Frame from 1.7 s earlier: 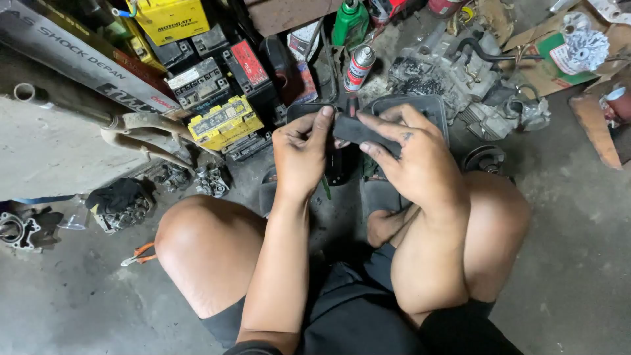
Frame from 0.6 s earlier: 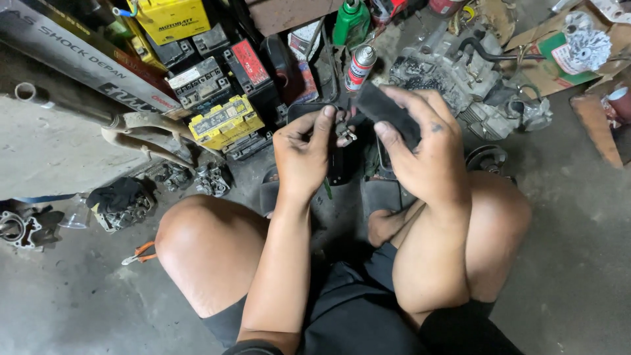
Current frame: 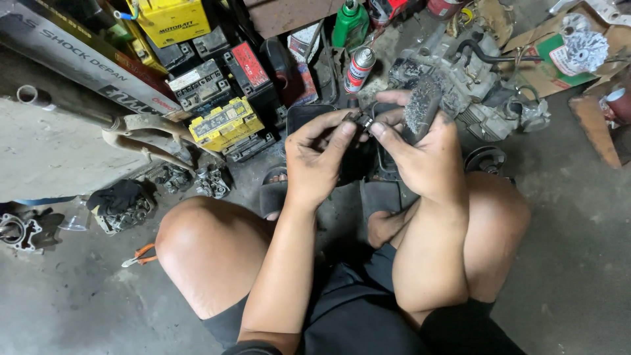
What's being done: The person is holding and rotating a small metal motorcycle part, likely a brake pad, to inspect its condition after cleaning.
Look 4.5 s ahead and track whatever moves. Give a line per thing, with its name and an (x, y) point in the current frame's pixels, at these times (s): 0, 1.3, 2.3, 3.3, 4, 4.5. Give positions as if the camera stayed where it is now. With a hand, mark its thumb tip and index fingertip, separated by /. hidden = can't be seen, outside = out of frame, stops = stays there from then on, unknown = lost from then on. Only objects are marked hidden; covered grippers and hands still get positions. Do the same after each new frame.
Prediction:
black wire brush: (422, 106) (366, 124) (368, 115) (365, 120) (364, 114) (369, 112)
small metal retaining clip: (361, 121) (340, 133) (341, 123) (333, 123) (334, 117) (340, 115)
left hand: (351, 122)/(355, 113) (335, 125)/(338, 115) (347, 125)/(342, 107) (339, 124)/(337, 106) (339, 119)/(336, 102) (348, 118)/(341, 100)
right hand: (372, 124)/(375, 97) (364, 130)/(360, 98) (367, 121)/(364, 89) (366, 127)/(361, 96) (364, 120)/(363, 89) (370, 119)/(370, 87)

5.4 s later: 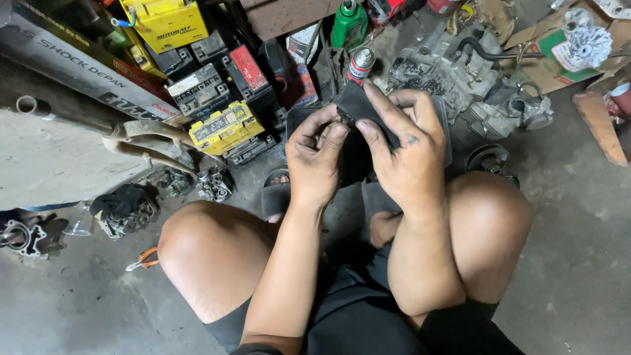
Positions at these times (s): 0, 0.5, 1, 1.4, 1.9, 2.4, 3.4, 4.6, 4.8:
black wire brush: (363, 109) (362, 115) (368, 115) (368, 118) (368, 118) (365, 114) (366, 118) (384, 106) (369, 119)
right hand: (365, 118)/(368, 83) (361, 122)/(364, 90) (369, 124)/(368, 92) (368, 126)/(367, 94) (366, 125)/(367, 95) (366, 120)/(369, 87) (367, 125)/(366, 94) (383, 113)/(389, 79) (368, 127)/(369, 94)

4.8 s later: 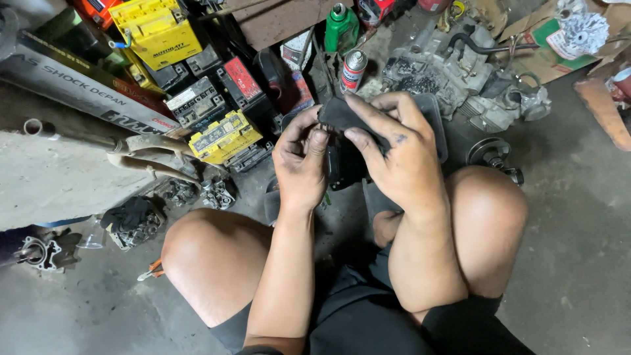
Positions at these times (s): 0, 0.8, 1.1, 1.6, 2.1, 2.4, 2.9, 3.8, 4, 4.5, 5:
black wire brush: (350, 121) (380, 100) (387, 99) (356, 128) (349, 125) (348, 125) (371, 116) (351, 137) (354, 123) (342, 122) (347, 120)
small metal retaining clip: (323, 127) (333, 128) (342, 156) (330, 144) (323, 133) (321, 131) (328, 125) (328, 142) (329, 133) (320, 130) (326, 130)
left hand: (323, 127)/(320, 108) (320, 146)/(333, 120) (323, 178)/(349, 151) (327, 154)/(331, 127) (328, 136)/(320, 114) (327, 133)/(320, 113) (326, 135)/(321, 116) (327, 144)/(324, 125) (328, 144)/(324, 124) (324, 131)/(317, 112) (323, 135)/(320, 116)
right hand: (350, 129)/(347, 97) (379, 106)/(385, 72) (392, 111)/(395, 77) (347, 140)/(352, 104) (342, 132)/(345, 104) (344, 131)/(342, 108) (364, 124)/(378, 95) (346, 142)/(349, 117) (352, 129)/(358, 101) (337, 127)/(339, 103) (343, 126)/(347, 100)

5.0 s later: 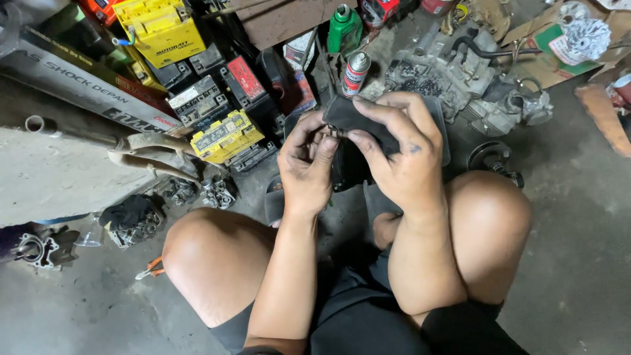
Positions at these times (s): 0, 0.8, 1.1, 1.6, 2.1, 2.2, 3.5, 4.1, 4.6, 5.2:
black wire brush: (357, 121) (370, 116) (360, 119) (354, 126) (358, 124) (357, 123) (391, 103) (411, 120) (395, 123) (394, 114)
small metal retaining clip: (333, 131) (336, 122) (335, 127) (325, 129) (330, 129) (325, 124) (334, 121) (362, 131) (355, 132) (346, 133)
left hand: (331, 136)/(328, 116) (336, 134)/(333, 112) (332, 133)/(330, 111) (327, 129)/(327, 107) (329, 133)/(327, 112) (325, 133)/(324, 112) (328, 135)/(335, 113) (342, 139)/(357, 127) (348, 130)/(350, 133) (299, 120)/(296, 115)
right hand: (353, 128)/(358, 101) (369, 121)/(372, 95) (361, 126)/(363, 101) (350, 131)/(350, 109) (354, 128)/(358, 104) (353, 129)/(356, 106) (383, 109)/(399, 80) (380, 118)/(379, 126) (367, 121)/(369, 130) (373, 117)/(373, 127)

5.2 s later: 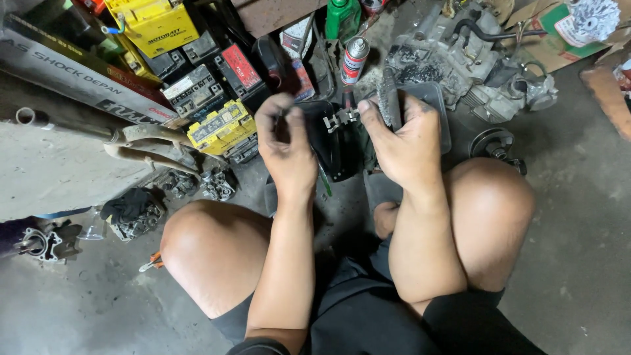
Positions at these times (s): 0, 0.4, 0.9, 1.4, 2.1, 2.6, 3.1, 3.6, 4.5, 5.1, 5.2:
black wire brush: (389, 99) (390, 93) (353, 98) (362, 92) (372, 95) (362, 104) (368, 107) (371, 106) (368, 108) stops
small metal retaining clip: (341, 119) (347, 108) hidden hidden hidden hidden hidden hidden hidden hidden hidden
left hand: (292, 107)/(289, 102) (325, 109)/(326, 106) (325, 108)/(324, 108) (355, 104)/(362, 103) (371, 100)/(373, 102) (386, 87)/(365, 65) (391, 101)/(387, 88) (399, 94)/(395, 75) (404, 90)/(403, 64) (400, 94)/(401, 65) (399, 93)/(403, 64)
right hand: (369, 102)/(369, 113) (367, 92)/(367, 103) (341, 105)/(355, 89) (353, 101)/(366, 76) (359, 103)/(372, 77) (354, 114)/(359, 88) (361, 119)/(365, 90) (364, 118)/(370, 91) (363, 118)/(369, 90) (359, 122)/(364, 95) (361, 123)/(364, 95)

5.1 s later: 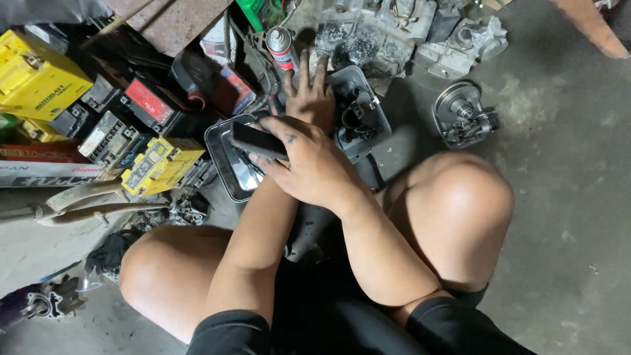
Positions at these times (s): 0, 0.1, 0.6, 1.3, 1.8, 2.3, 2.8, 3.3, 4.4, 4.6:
black wire brush: (260, 142) (261, 143) (262, 137) (303, 97) (326, 98) (313, 103) (295, 104) (230, 127) (215, 116) (217, 111)
gray metal brake pad: hidden hidden hidden (278, 108) (251, 116) (236, 129) (222, 140) (205, 148) (200, 141) (203, 140)
left hand: (333, 86)/(324, 55) (333, 85)/(325, 54) (305, 85)/(299, 59) (276, 114)/(252, 98) (187, 116)/(190, 129) (192, 159)/(223, 155) (197, 165)/(218, 162) (192, 171)/(207, 156) (191, 162)/(202, 149) (194, 163)/(201, 151)
right hand: (257, 158)/(259, 123) (259, 158)/(257, 125) (254, 150)/(252, 115) (283, 105)/(291, 99) (290, 94)/(290, 97) (274, 104)/(278, 106) (265, 119)/(265, 104) (241, 140)/(222, 99) (230, 132)/(208, 92) (231, 127)/(213, 87)

